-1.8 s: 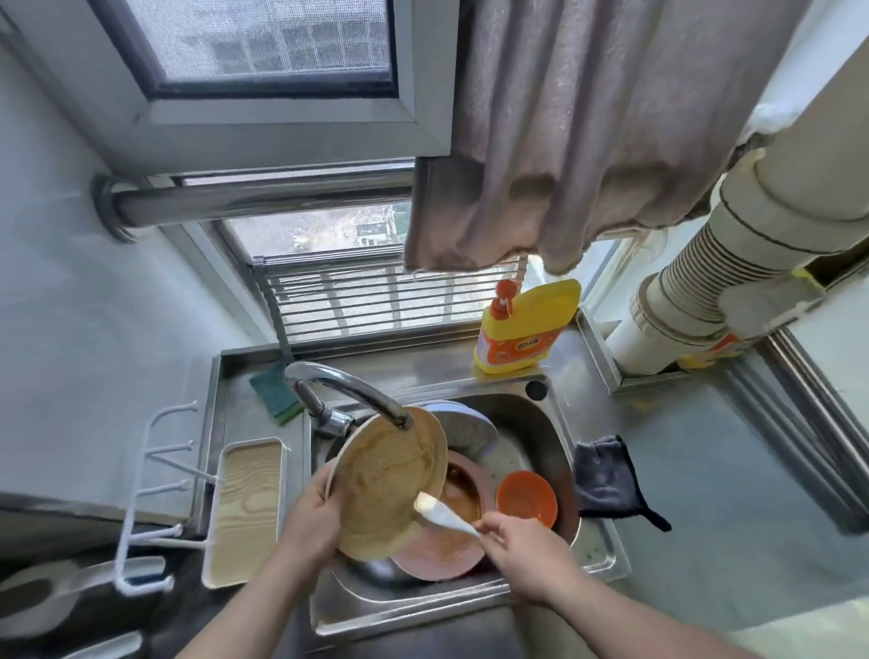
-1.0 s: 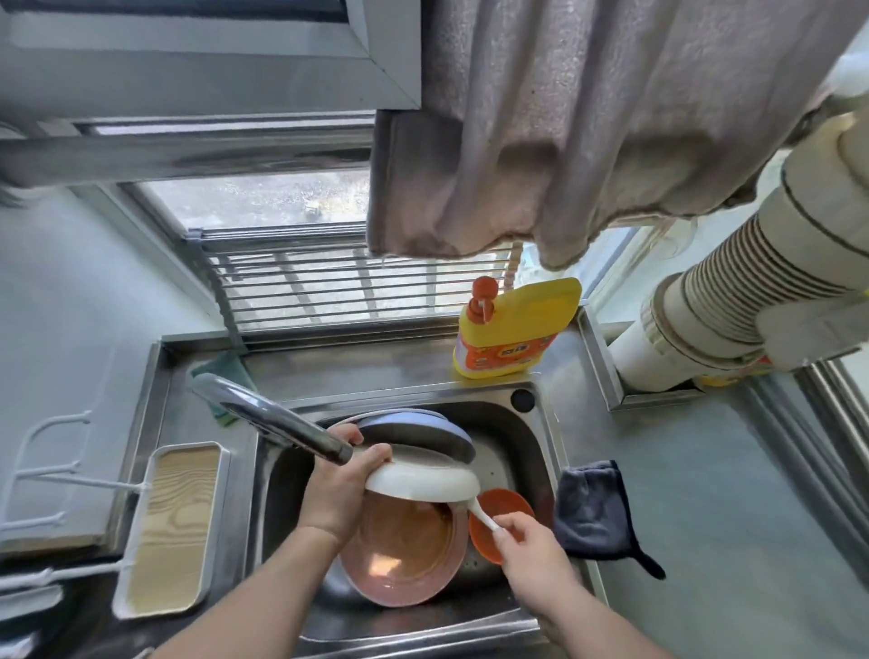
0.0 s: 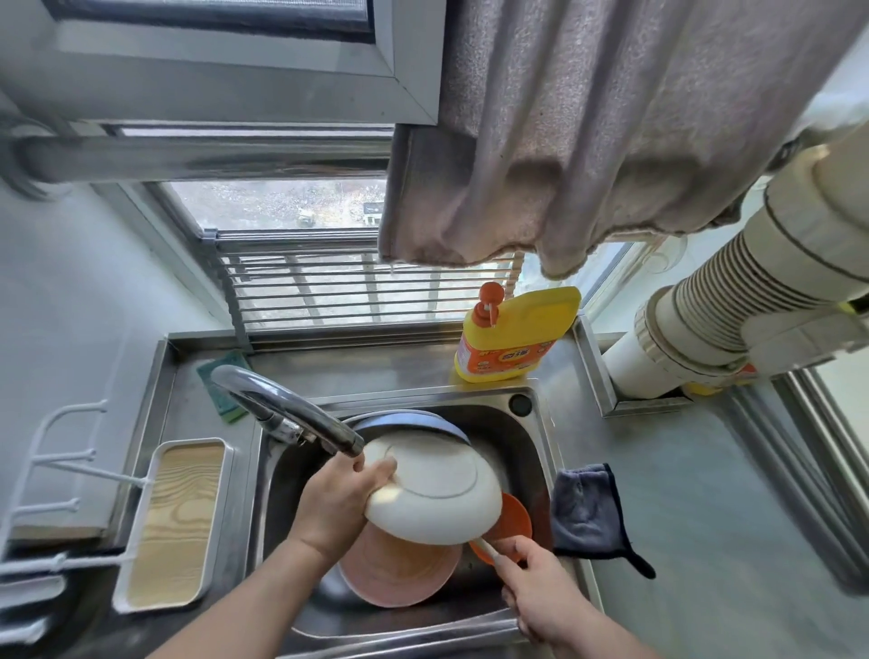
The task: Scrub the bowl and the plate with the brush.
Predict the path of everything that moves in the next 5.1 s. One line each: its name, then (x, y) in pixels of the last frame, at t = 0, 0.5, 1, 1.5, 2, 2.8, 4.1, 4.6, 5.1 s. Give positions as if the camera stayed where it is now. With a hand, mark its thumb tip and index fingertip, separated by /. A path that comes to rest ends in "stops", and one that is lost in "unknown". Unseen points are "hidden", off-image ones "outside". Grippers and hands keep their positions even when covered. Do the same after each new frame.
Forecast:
white dish brush: (486, 549) (457, 515) (450, 470) (461, 527) (484, 549) (416, 544) (427, 521) (427, 534) (427, 536)
cream plate: (432, 486) (410, 475) (405, 459) stops
pink plate: (399, 563) (399, 563) (399, 563) (402, 532) (412, 541) (349, 532) (358, 524) (355, 526) (360, 535)
left hand: (376, 499)/(389, 467) (354, 466)/(361, 455) (338, 513)/(325, 485) (357, 513)/(360, 508) (410, 565)/(370, 559) (297, 506)/(316, 486) (291, 494)/(311, 479) (288, 485)/(305, 464) (289, 503)/(304, 481)
right hand: (490, 554)/(489, 559) (481, 542)/(472, 540) (482, 484)/(471, 488) (496, 554)/(485, 557) (517, 589)/(505, 586) (446, 560)/(445, 573) (454, 540)/(454, 557) (460, 558)/(464, 573) (465, 556)/(466, 575)

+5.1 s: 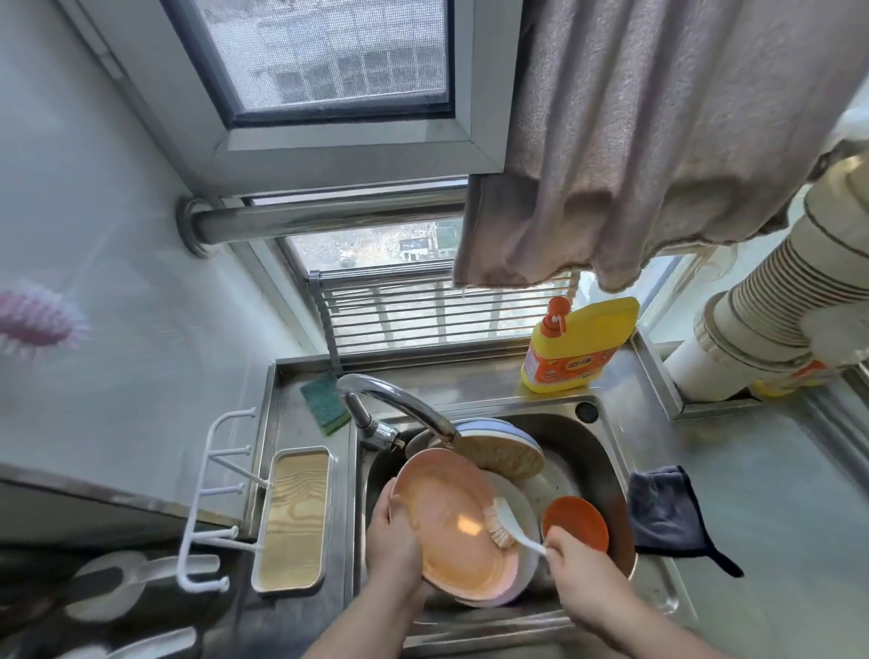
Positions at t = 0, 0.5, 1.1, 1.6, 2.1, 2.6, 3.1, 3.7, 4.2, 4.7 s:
white dish brush: (513, 529) (439, 565) (518, 541) (531, 473) (550, 508) (573, 539) (629, 498) (567, 523) (483, 525) (516, 481)
pink plate: (455, 524) (457, 520) (445, 505) (470, 521) (472, 525) (493, 520) (574, 505) (533, 574) (522, 549) (531, 524)
left hand: (391, 497)/(401, 479) (386, 480)/(404, 477) (387, 466)/(407, 480) (427, 491)/(439, 476) (433, 482)/(453, 460) (455, 483)/(459, 462) (518, 466)/(533, 470) (512, 477)/(514, 467) (457, 477)/(470, 458) (481, 477)/(480, 450)
right hand: (551, 546)/(554, 564) (480, 585)/(476, 587) (564, 568)/(548, 552) (607, 494)/(549, 473) (611, 531)/(587, 520) (620, 553)/(615, 563) (674, 525)/(676, 538) (615, 561)/(607, 551) (522, 572)/(516, 578) (545, 539)/(532, 548)

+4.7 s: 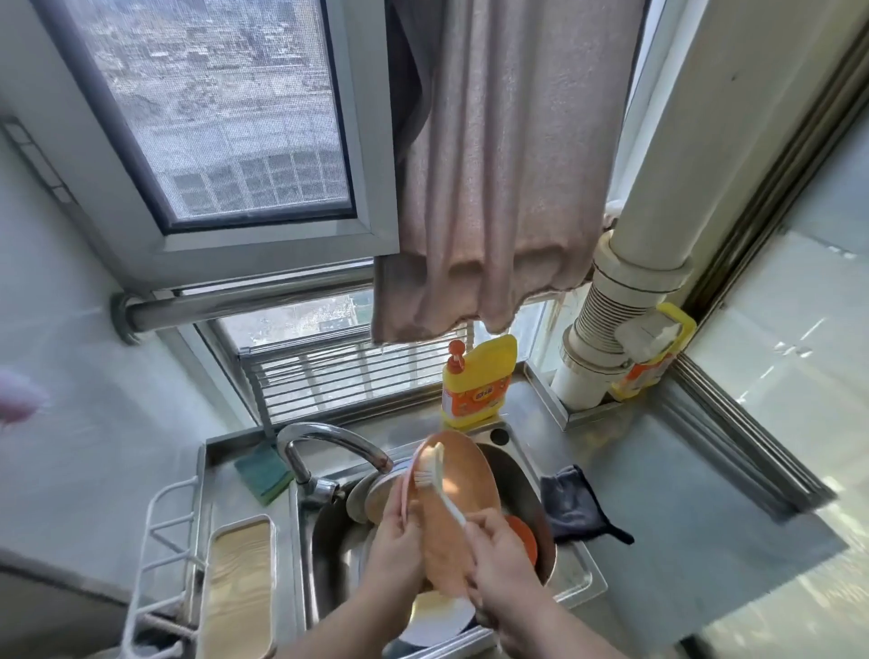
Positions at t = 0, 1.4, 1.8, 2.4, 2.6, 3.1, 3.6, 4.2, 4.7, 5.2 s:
white dish brush: (441, 488) (479, 544) (472, 494) (547, 564) (518, 568) (480, 512) (469, 536) (494, 542) (429, 574) (413, 589)
pink plate: (454, 510) (489, 346) (476, 382) (509, 411) (492, 407) (457, 406) (428, 524) stops
white plate: (436, 617) (436, 617) (436, 617) (436, 617) (436, 617) (436, 617) (426, 567) (428, 556) (411, 553) (391, 550)
left hand: (412, 488)/(409, 467) (372, 491)/(391, 504) (398, 534)/(399, 495) (466, 514)/(476, 501) (444, 525)/(443, 515) (381, 529)/(358, 517) (365, 590)/(372, 586) (397, 564)/(414, 518) (373, 560)/(375, 528) (337, 544)/(346, 540)
right hand: (470, 529)/(462, 540) (510, 552)/(513, 557) (503, 509)/(501, 520) (559, 572)/(565, 584) (547, 589)/(553, 597) (512, 528)/(506, 538) (503, 549)/(499, 558) (529, 570)/(526, 574) (474, 586)/(453, 573) (451, 604)/(427, 583)

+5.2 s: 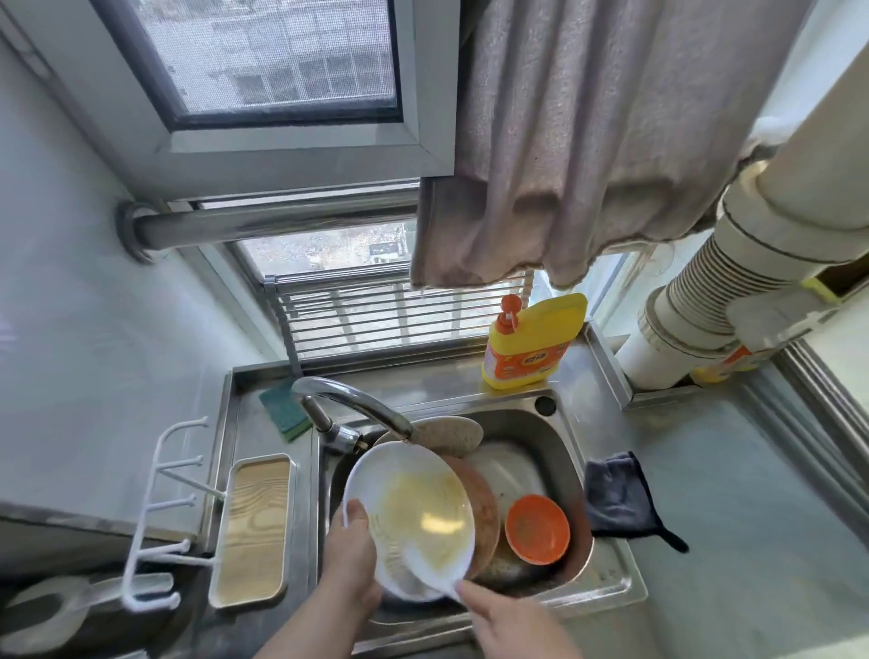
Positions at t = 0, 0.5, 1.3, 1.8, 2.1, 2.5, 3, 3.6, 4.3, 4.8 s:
white dish brush: (428, 573) (432, 509) (460, 526) (445, 507) (400, 509) (486, 481) (486, 473) (469, 467) (448, 460) (434, 540)
white plate: (409, 520) (433, 511) (414, 498) (436, 506) (428, 496) (429, 511) (429, 507) (413, 496) (453, 499) (444, 489)
left hand: (353, 502)/(364, 496) (368, 496)/(386, 491) (356, 479)/(369, 473) (370, 479)/(389, 477) (350, 460)/(397, 474) (366, 470)/(380, 462) (368, 461)/(381, 450) (362, 463)/(379, 456) (384, 460)/(409, 468) (377, 456)/(400, 462)
right hand: (468, 600)/(444, 568) (472, 548)/(447, 510) (495, 563)/(469, 544) (489, 544)/(463, 512) (442, 547)/(423, 518) (519, 511)/(501, 504) (514, 502)/(497, 473) unknown

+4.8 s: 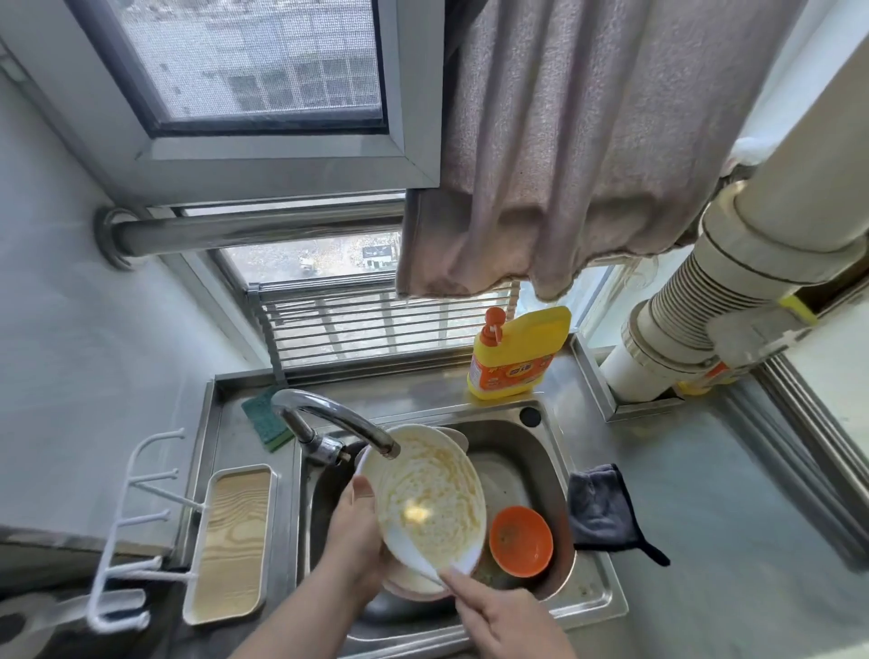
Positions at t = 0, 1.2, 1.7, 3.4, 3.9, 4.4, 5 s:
white dish brush: (413, 556) (481, 544) (406, 527) hidden hidden (523, 529) (519, 519)
pink plate: (414, 590) (414, 590) (414, 590) (414, 590) hidden hidden (465, 550)
white plate: (421, 507) (409, 489) (426, 522) (433, 530) (432, 533) (429, 547) (437, 546)
left hand: (358, 469)/(382, 474) (360, 461)/(375, 460) (366, 487)/(390, 486) (389, 518)/(379, 501) (396, 512)/(382, 493) (424, 487)/(427, 473) (431, 604)/(450, 551)
right hand: (456, 607)/(435, 568) (518, 588)/(503, 544) (441, 573)/(421, 529) unknown

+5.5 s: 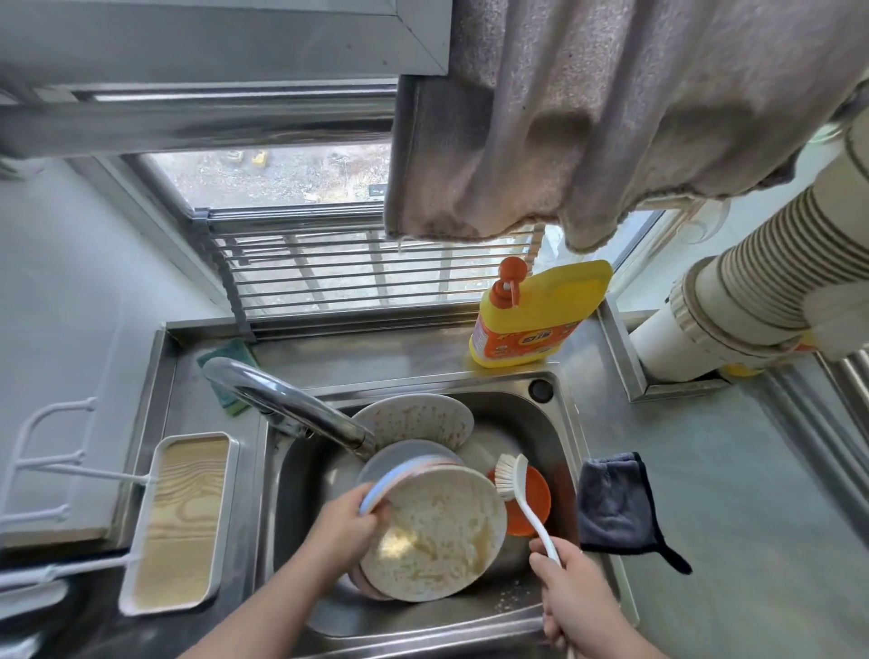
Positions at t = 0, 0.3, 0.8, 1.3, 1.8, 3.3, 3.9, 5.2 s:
white dish brush: (525, 508) (524, 508) (499, 529) (498, 536) (510, 537) (536, 513) (525, 512) (670, 488)
cream plate: (407, 474) (394, 481) (367, 495) (267, 555) hidden (418, 455) (387, 480) hidden
pink plate: (369, 579) (355, 532) (390, 517) (308, 552) (417, 529) (422, 458) (391, 485) hidden
white plate: (432, 533) (415, 523) (437, 503) (419, 520) (419, 520) (408, 447) (384, 472) hidden
light blue plate: (390, 480) (382, 490) (366, 510) (257, 556) (314, 547) (423, 530) (403, 545) (615, 446)
left hand: (387, 513)/(394, 505) (350, 483)/(348, 461) (377, 491)/(385, 446) (278, 528)/(287, 484) (284, 551)/(307, 513) (391, 501)/(403, 478) (343, 534)/(362, 488) (578, 485)/(554, 452)
right hand: (535, 561)/(531, 553) (539, 563)/(533, 553) (524, 595)/(517, 581) (523, 598)/(516, 589) (533, 601)/(529, 591) (553, 585)/(548, 571) (542, 579)/(537, 564) (681, 565)/(675, 548)

